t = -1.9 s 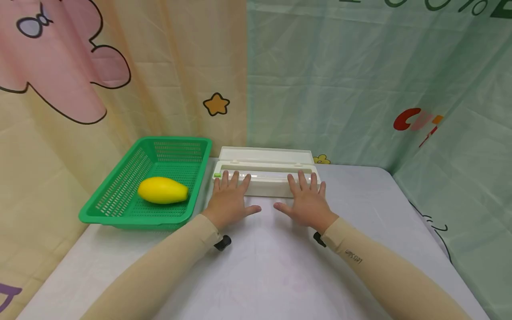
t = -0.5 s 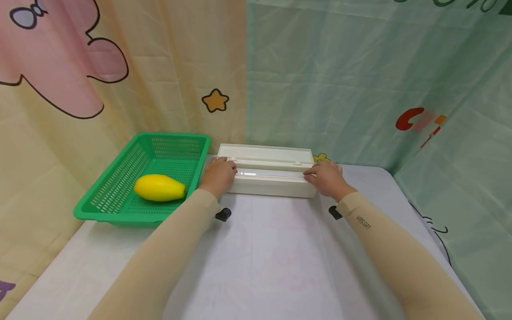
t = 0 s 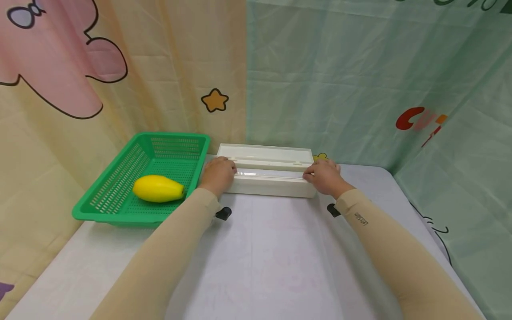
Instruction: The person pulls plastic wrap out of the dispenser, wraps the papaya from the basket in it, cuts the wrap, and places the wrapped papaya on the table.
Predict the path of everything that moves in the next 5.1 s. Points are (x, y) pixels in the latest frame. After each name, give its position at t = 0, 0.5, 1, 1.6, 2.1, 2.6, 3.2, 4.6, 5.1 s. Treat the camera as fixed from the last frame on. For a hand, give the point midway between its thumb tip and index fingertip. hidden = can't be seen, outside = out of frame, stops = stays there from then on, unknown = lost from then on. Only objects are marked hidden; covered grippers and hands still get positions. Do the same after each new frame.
clear plastic wrap sheet: (267, 174) (268, 173) (270, 172) (270, 171) (271, 170) (271, 169) (272, 168) stops
left hand: (232, 170) (232, 169) (232, 166) (232, 164) (231, 160) (231, 157) (230, 155) (230, 151) (229, 149)
right hand: (302, 177) (306, 173) (308, 171) (311, 167) (312, 164) (313, 162) (315, 160) (323, 154) (326, 153)

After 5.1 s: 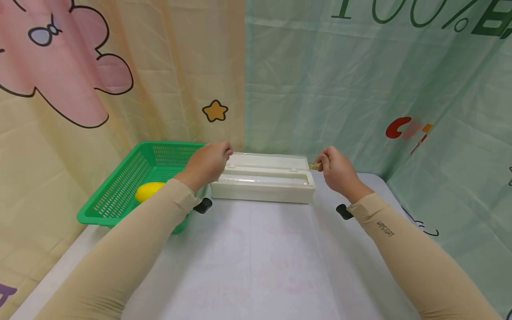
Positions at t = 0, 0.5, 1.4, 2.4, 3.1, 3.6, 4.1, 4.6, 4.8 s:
clear plastic wrap sheet: (270, 170) (270, 169) (270, 168) (271, 168) (273, 168) (274, 171) (274, 177) (275, 189) (275, 199)
left hand: (228, 155) (228, 154) (225, 155) (222, 155) (222, 153) (224, 158) (222, 168) (218, 200) (219, 216)
right hand: (319, 158) (322, 157) (327, 158) (335, 157) (343, 158) (348, 162) (351, 173) (351, 199) (348, 211)

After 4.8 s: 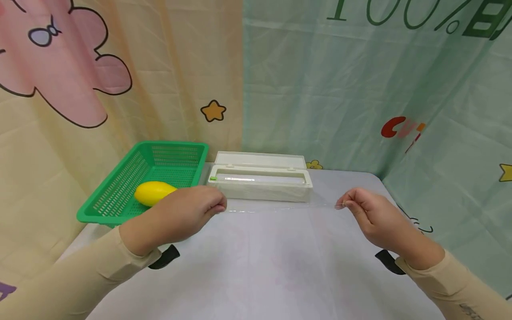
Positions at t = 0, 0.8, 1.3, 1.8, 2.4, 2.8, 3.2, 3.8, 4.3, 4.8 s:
clear plastic wrap sheet: (272, 196) (266, 221) (262, 225) stops
left hand: (217, 213) (217, 257) (217, 272) (216, 276) (214, 274) (211, 273) (212, 274) (213, 276) (214, 276) (211, 270)
right hand: (343, 208) (323, 253) (316, 267) (315, 275) (316, 282) (314, 283) (312, 273) (315, 275) (312, 273) (308, 266)

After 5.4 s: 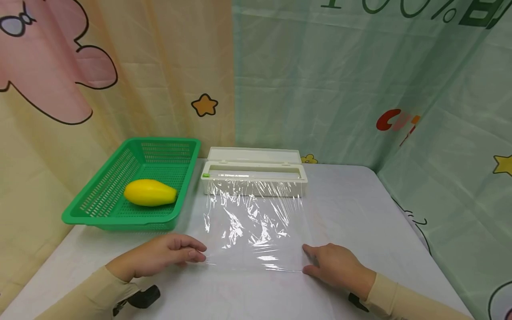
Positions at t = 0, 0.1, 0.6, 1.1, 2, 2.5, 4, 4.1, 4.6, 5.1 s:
yellow papaya: (150, 193) (150, 193) (150, 193) (150, 193) (152, 192) (153, 193) (155, 189) (155, 189) (159, 172) (177, 158)
left hand: (198, 255) (196, 254) (199, 248) (168, 193) (142, 190) (142, 194) (146, 190) (147, 190) (150, 174) (170, 159)

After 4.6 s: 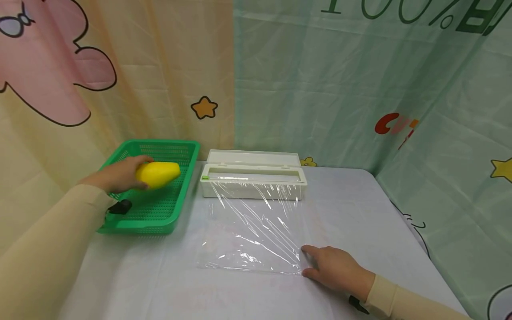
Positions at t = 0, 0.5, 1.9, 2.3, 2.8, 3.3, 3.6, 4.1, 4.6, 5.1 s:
yellow papaya: (158, 174) (177, 161) (261, 222) (262, 226) stops
left hand: (148, 176) (169, 162) (254, 222) (254, 226) (253, 227) (253, 227) (252, 227) (250, 226) (221, 243) (199, 265)
right hand: (303, 265) (303, 264) (304, 264) (304, 264) (304, 264) (304, 259) (304, 263) (303, 269) (307, 271) (309, 275)

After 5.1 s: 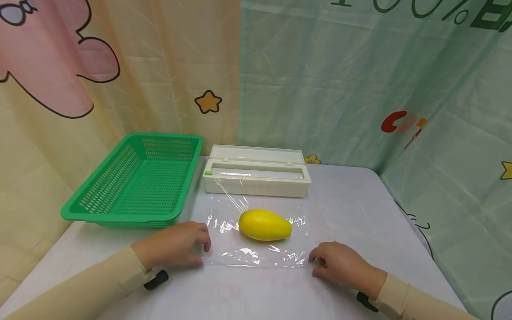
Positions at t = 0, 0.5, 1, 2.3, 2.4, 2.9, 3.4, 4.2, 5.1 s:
clear plastic wrap sheet: (258, 229) (258, 228) (257, 227) (259, 213) (259, 212) (259, 210) stops
left hand: (201, 261) (200, 268) (202, 263) (208, 237) (209, 234) (209, 235) (210, 233) (211, 220) (213, 211)
right hand: (311, 273) (311, 272) (310, 270) (312, 242) (312, 240) (312, 237) (314, 237) (312, 228) (309, 224)

